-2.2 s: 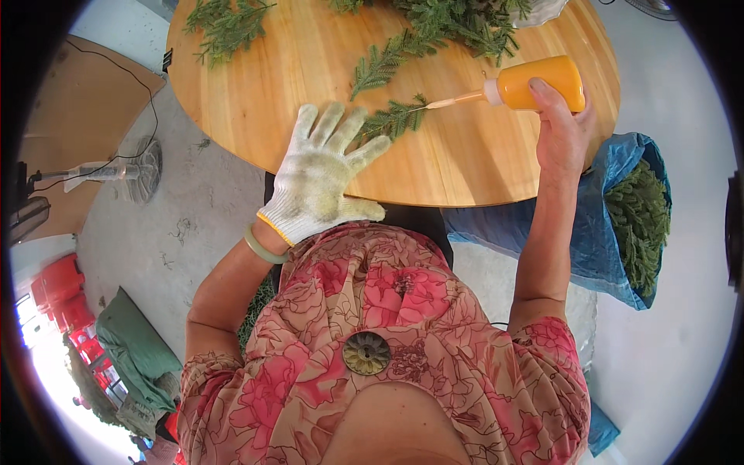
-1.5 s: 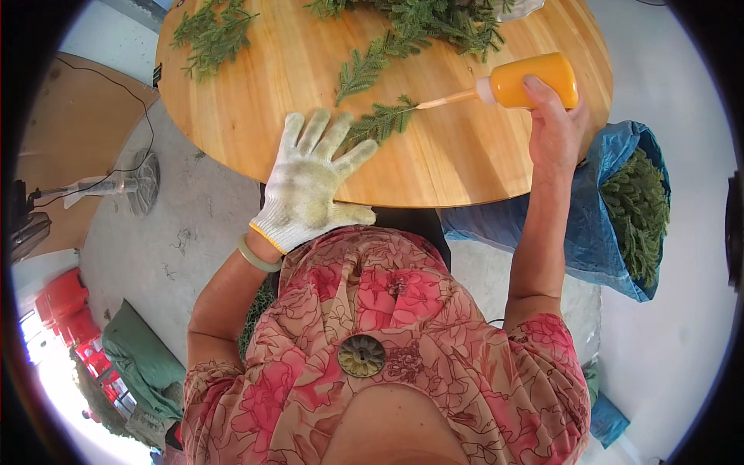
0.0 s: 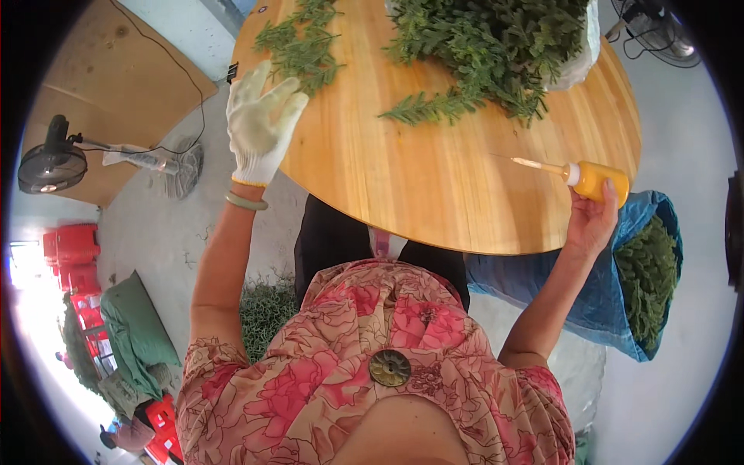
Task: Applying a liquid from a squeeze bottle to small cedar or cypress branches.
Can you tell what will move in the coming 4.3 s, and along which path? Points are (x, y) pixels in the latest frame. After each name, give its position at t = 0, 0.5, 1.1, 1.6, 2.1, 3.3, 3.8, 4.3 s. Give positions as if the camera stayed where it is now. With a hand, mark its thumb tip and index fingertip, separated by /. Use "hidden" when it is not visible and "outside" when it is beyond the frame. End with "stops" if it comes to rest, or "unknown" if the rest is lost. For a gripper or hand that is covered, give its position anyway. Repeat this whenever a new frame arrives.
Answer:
orange squeeze bottle: (600, 183) (609, 203) (598, 199) (562, 160) (551, 146) (494, 139) (507, 146) (519, 154)
small evergreen sprig: (421, 109) (415, 137) (423, 159) (423, 159) (427, 154) (428, 156) (427, 156) (420, 153)
left hand: (304, 101)/(291, 80) (399, 152)/(395, 118) (388, 200)/(412, 152) (387, 210)/(403, 150) (370, 211)/(402, 161) (369, 213)/(401, 154) (368, 213)/(402, 153) (366, 217)/(396, 152)
right hand: (607, 184)/(603, 171) (618, 205)/(613, 188) (613, 203)/(606, 184) (575, 159)/(566, 145) (566, 141)/(553, 131) (481, 131)/(512, 119) unknown

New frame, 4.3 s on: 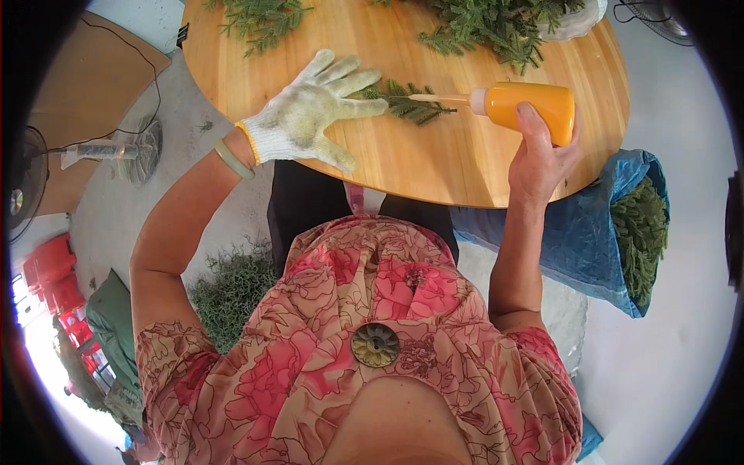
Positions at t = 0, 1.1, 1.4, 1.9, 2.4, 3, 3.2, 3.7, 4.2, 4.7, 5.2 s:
orange squeeze bottle: (528, 109) (546, 127) (558, 139) (588, 152) (584, 161) (593, 179) (594, 177) (600, 184) (594, 178) (567, 147) (558, 143)
small evergreen sprig: (408, 102) (401, 104) (402, 105) (383, 87) (309, 37) (282, 47) stops
small evergreen sprig: hidden hidden hidden (448, 47) (448, 47) (448, 47) (448, 47) (439, 111) (422, 106) (424, 118) (424, 118)
left hand: (351, 177)/(378, 102) (348, 176)/(373, 105) (344, 173)/(376, 108) (339, 156)/(358, 100) (341, 91)/(333, 48) (427, 163)/(412, 149) (409, 54)/(409, 27) (435, 163)/(429, 127) (377, 152)/(407, 105) (391, 193)/(396, 129) (385, 212)/(407, 133)
right hand: (519, 101)/(543, 93) (539, 119)/(560, 112) (553, 130)/(573, 124) (594, 158)/(592, 140) (594, 164)/(590, 150) (604, 184)/(600, 166) (607, 183)/(601, 163) (613, 192)/(607, 174) (610, 188)/(599, 164) (590, 154)/(573, 131) (578, 146)/(563, 127)

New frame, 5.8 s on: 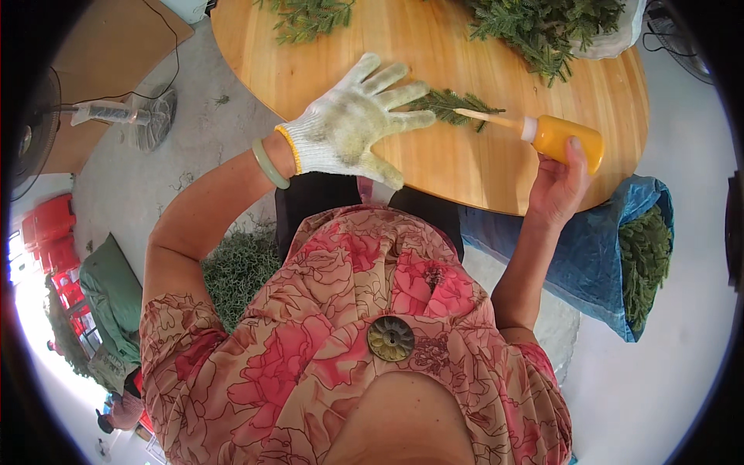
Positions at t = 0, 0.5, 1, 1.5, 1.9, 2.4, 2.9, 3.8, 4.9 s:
orange squeeze bottle: (566, 142) (553, 139) (547, 135) (553, 142) (562, 153) (554, 149) (567, 164) (589, 180) (602, 203)
small evergreen sprig: (451, 107) (454, 107) (451, 105) (453, 106) (452, 106) (451, 105) (448, 107) (450, 105) (376, 53)
left hand: (397, 188)/(430, 112) (400, 187)/(429, 111) (400, 188)/(429, 113) (399, 185)/(428, 112) (394, 177)/(427, 114) (395, 187)/(422, 112) (393, 183)/(422, 113) (388, 179)/(420, 113) (378, 107)/(364, 50)
right hand: (574, 140)/(572, 126) (547, 135)/(573, 125) (536, 126)/(566, 118) (544, 134)/(572, 130) (555, 145)/(580, 140) (546, 139)/(573, 138) (555, 153)/(585, 155) (576, 170)/(607, 175) (607, 207)/(610, 197)

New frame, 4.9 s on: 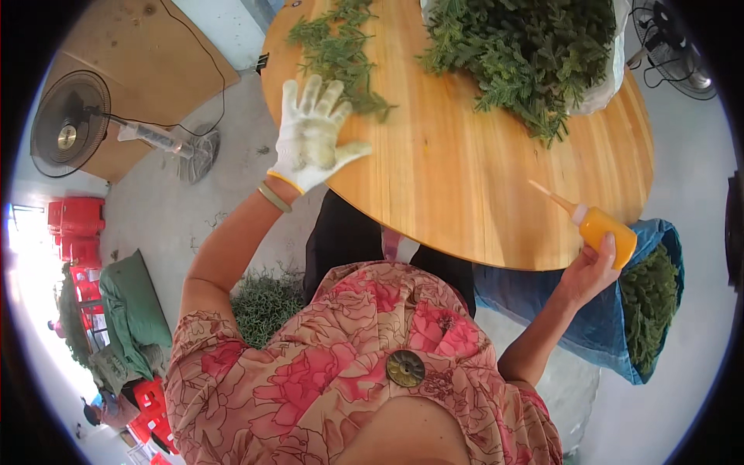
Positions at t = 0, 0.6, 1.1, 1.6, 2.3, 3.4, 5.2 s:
orange squeeze bottle: (606, 235) (602, 226) (626, 216) (637, 127) (617, 81) (658, 163) (639, 194)
small evergreen sprig: (365, 102) (391, 102) (391, 102) (391, 102) (391, 102) (391, 102) hidden
white sack of evergreen branches: (525, 49) (525, 49) (525, 49) (530, 26) (521, 38) (583, 85) (599, 77)
left hand: (369, 151)/(357, 101) (361, 132)/(390, 109) (432, 55)/(439, 0) outside outside/(441, 6) outside outside/(453, 9)
right hand: (610, 237)/(615, 228) (608, 230)/(609, 217) (641, 225)/(633, 208) (646, 137)/(634, 121) (621, 94)/(613, 74) (664, 167)/(656, 153) (686, 126)/(676, 117)

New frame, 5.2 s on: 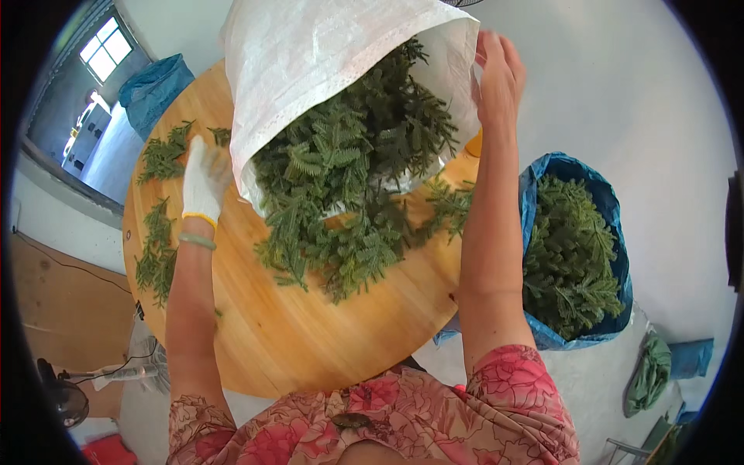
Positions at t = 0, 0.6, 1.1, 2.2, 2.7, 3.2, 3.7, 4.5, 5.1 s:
orange squeeze bottle: (474, 144) (474, 144) (474, 144) (474, 144) (474, 144) (474, 144) (474, 144) (492, 115) (538, 158)
white sack of evergreen branches: (349, 105) (352, 113) (348, 129) (328, 213) stops
small evergreen sprig: hidden hidden hidden hidden hidden hidden hidden (327, 304) (334, 317)
right hand: (488, 36)/(473, 36) (421, 80)/(422, 82) (414, 106)/(414, 116) (440, 205)/(450, 186) (442, 227)/(450, 205) (465, 225)/(474, 213) (535, 195)/(531, 183) (473, 126)/(496, 123) (535, 181)/(543, 172)

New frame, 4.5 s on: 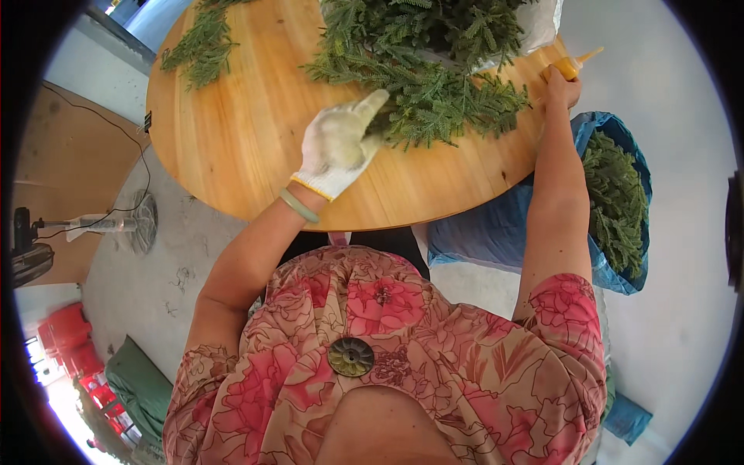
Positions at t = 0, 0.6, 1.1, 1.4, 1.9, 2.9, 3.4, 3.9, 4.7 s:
orange squeeze bottle: (564, 70) (607, 104) (520, 147) (410, 110) (373, 109) (512, 149) (476, 127) (439, 123) (430, 125)
small evergreen sprig: (381, 121) (386, 136) (333, 160) (328, 164) (328, 164) (330, 164) (325, 164) (332, 163) hidden
left hand: (378, 149)/(380, 90) (398, 151)/(386, 121) (313, 172)/(312, 149) (311, 179)/(315, 145) (304, 233)/(314, 185) (315, 248)/(320, 181) stops
right hand: (549, 64)/(568, 75) (613, 103)/(616, 106) (553, 164)/(511, 112) (429, 107)/(387, 94) (378, 100)/(359, 99) (538, 153)/(508, 127) (501, 128)/(481, 110) (440, 118)/(446, 110) (418, 123)/(441, 104)

